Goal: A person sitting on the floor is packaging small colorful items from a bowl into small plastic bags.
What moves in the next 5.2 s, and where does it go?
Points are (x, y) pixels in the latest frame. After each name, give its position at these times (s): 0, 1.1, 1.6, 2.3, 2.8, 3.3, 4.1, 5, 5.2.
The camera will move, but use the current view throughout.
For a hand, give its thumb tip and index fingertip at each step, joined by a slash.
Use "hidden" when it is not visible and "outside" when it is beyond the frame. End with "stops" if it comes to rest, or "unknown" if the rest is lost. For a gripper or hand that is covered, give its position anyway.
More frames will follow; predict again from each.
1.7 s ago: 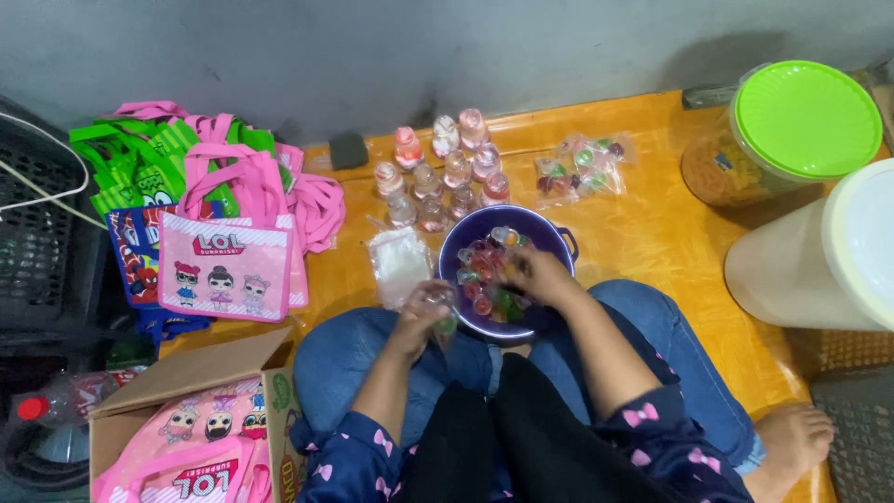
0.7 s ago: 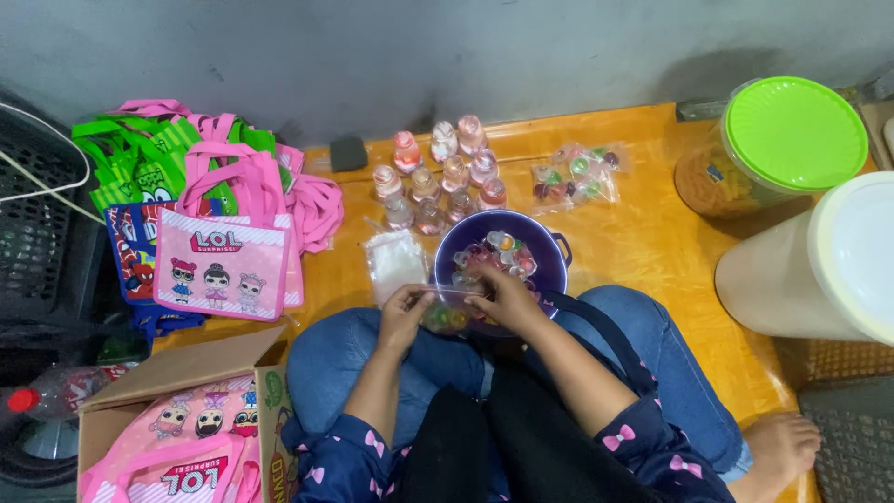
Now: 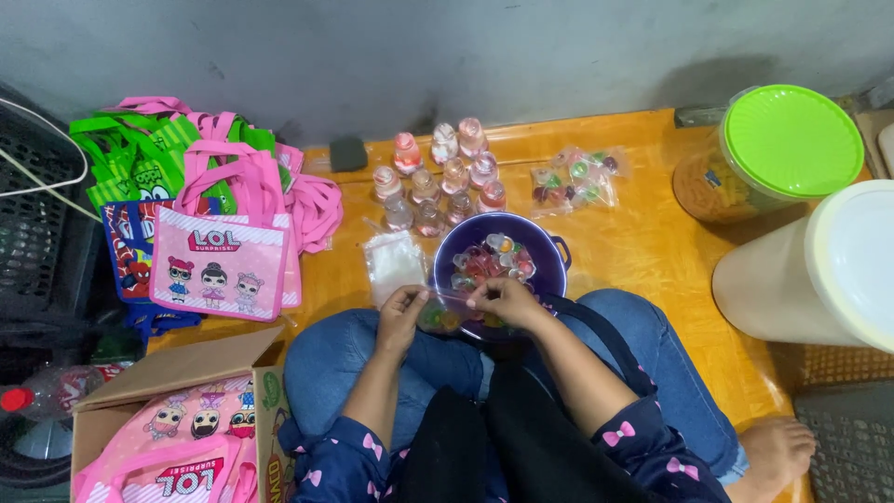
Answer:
small clear plastic bag: (443, 313) (441, 314) (526, 230) (580, 137) stops
small clear plastic bag: hidden hidden hidden hidden hidden hidden (400, 263) (447, 329) (460, 305)
left hand: (428, 291)/(428, 290) (421, 292)/(425, 295) (396, 267)/(379, 261) (387, 277)/(377, 267) (372, 260)/(369, 257) (376, 272)/(380, 268) (388, 255)/(381, 262) (445, 310)/(442, 314) (456, 330)/(441, 299)
right hand: (470, 308)/(471, 301) (448, 310)/(456, 310) (550, 224)/(543, 231) (569, 234)/(567, 231) (562, 237)/(561, 236) (560, 239)/(559, 237) (557, 242)/(556, 238) (466, 306)/(463, 303) (476, 288)/(477, 276)

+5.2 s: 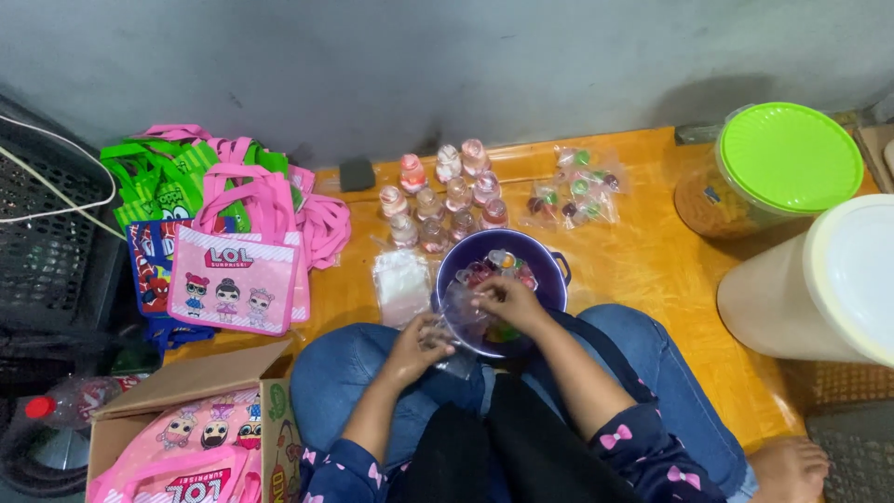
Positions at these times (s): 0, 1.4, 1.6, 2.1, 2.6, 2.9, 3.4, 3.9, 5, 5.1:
small clear plastic bag: (458, 324) (454, 402) (454, 409) (450, 381) (446, 371) (435, 344) stops
left hand: (454, 349)/(440, 318) (465, 353)/(473, 348) (463, 356)/(473, 356) (450, 352)/(472, 345) (455, 356)/(457, 321) (443, 340)/(432, 298) (458, 355)/(445, 308) (442, 331)/(434, 297) (451, 344)/(446, 308) (453, 348)/(447, 309)
right hand: (474, 307)/(475, 296) (467, 364)/(461, 363) (471, 380)/(465, 380) (466, 347)/(458, 355) (501, 295)/(495, 284) (501, 316)/(502, 301) (464, 303)/(454, 284) (468, 338)/(470, 328) (480, 332)/(483, 323) (471, 303)/(470, 292)

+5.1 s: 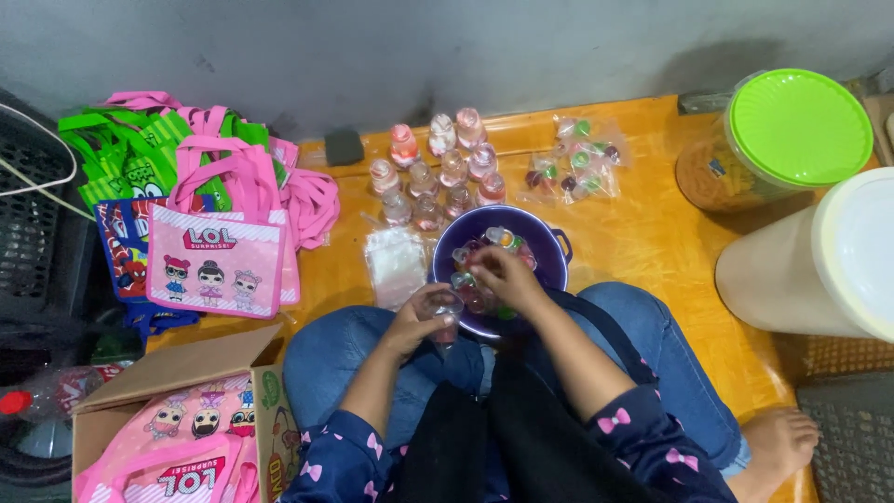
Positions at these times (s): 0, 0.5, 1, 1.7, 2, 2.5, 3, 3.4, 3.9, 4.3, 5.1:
small clear plastic bag: (443, 320) (445, 318) (443, 314) (450, 325) (448, 318) (443, 307) (442, 307) (442, 316) (441, 317) (441, 310) (563, 144)
green jelly cup: hidden hidden (459, 284) (454, 350) (460, 332) (451, 311) (452, 312) hidden hidden hidden hidden
left hand: (456, 325)/(448, 285) (455, 319)/(448, 285) (458, 325)/(449, 285) (436, 316)/(451, 287) (443, 314)/(442, 302) (438, 296)/(435, 289) (429, 289)/(423, 285) (439, 302)/(437, 298) (437, 302)/(438, 300) (418, 290)/(421, 288) (399, 276)/(394, 265)
right hand: (473, 279)/(472, 267) (499, 311)/(502, 296) (466, 290)/(457, 270) (459, 336)/(465, 329) (459, 321)/(474, 316) (472, 296)/(474, 287) (471, 297)/(471, 289) (453, 308)/(452, 297) (452, 306)/(455, 300) (464, 298)/(475, 300) (556, 237)/(555, 230)

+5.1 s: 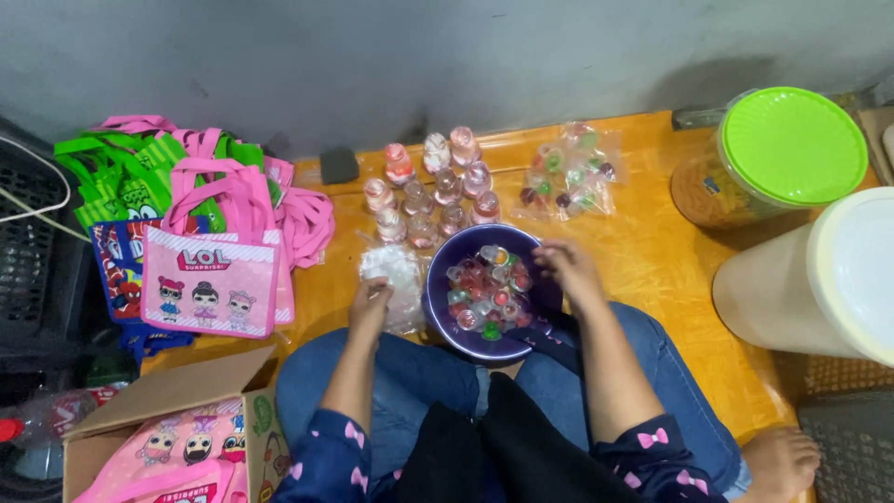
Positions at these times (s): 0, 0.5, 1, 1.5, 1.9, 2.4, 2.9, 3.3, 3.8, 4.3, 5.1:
small clear plastic bag: hidden hidden (394, 270) (443, 350) (453, 361) (443, 355) (455, 323) (462, 329) (424, 330) (435, 318) (432, 332)
left hand: (391, 292)/(386, 282) (377, 289)/(362, 282) (375, 271)/(381, 262) (433, 345)/(433, 332) (437, 341)/(438, 331) (438, 334)/(428, 346) (426, 327)/(425, 324) (487, 350)/(460, 298) (432, 320)/(420, 290) (450, 336)/(429, 291) (431, 323)/(426, 300)
right hand: (547, 252)/(546, 245) (499, 298)/(498, 289) (499, 290)/(498, 280) (450, 338)/(446, 302) (461, 346)/(449, 323) (460, 326)/(461, 319) (484, 287)/(489, 299) (473, 305)/(468, 308) (483, 321)/(478, 300) (462, 300)/(461, 276) (458, 321)/(468, 298)

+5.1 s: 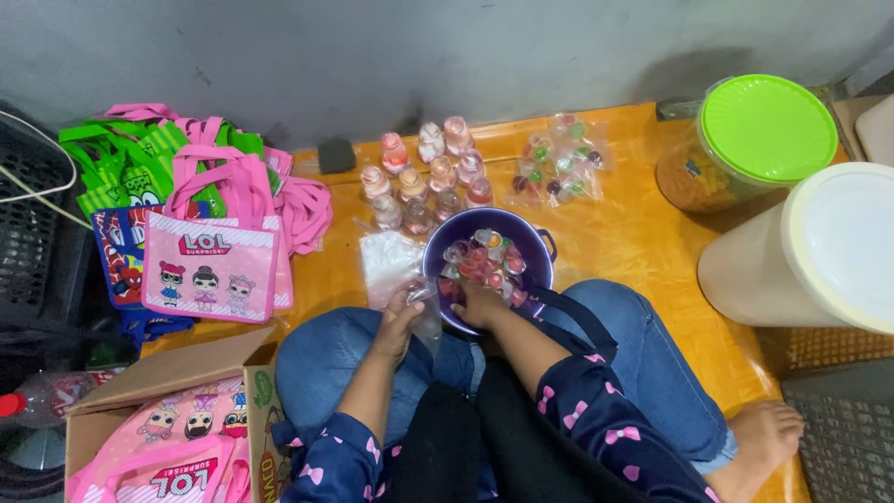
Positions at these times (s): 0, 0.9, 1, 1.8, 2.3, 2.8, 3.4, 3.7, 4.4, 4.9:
left hand: (424, 306)/(419, 284) (447, 322)/(434, 289) (449, 324)/(440, 290) (431, 313)/(429, 286) (440, 323)/(440, 295) (423, 307)/(426, 285) (437, 321)/(425, 286) (436, 322)/(425, 286) (429, 315)/(422, 294) (412, 291)/(412, 290)
right hand: (451, 309)/(461, 287) (445, 265)/(432, 258) (458, 253)/(436, 255) (460, 259)/(460, 250) (497, 250)/(491, 243) (494, 287)/(504, 283) (436, 296)/(426, 273) (427, 316)/(423, 300) (460, 299)/(459, 289) (457, 296)/(457, 292)

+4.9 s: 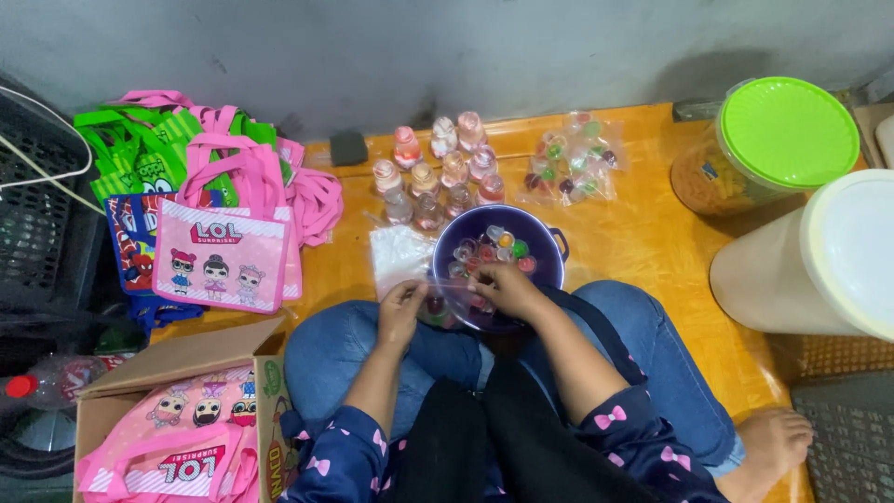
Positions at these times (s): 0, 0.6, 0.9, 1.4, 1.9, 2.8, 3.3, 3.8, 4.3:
small clear plastic bag: (447, 305) (448, 310) (449, 308) (444, 307) (566, 130) (585, 102) stops
small clear plastic bag: hidden hidden hidden hidden hidden (401, 248) (465, 305) (456, 297) (461, 270)
left hand: (427, 285)/(427, 284) (450, 298)/(449, 294) (448, 296)/(446, 292) (419, 279)/(422, 280) (406, 271)/(399, 262) (392, 259)/(393, 258) (446, 324)/(448, 314) (441, 305)/(431, 305) (437, 302)/(429, 301)
right hand: (472, 291)/(472, 288) (454, 299)/(457, 295) (455, 299)/(457, 295) (464, 295)/(469, 299) (568, 204)/(569, 191) (509, 255)/(505, 247) (484, 290)/(474, 257) (483, 276)/(489, 272) (491, 257)/(498, 266)

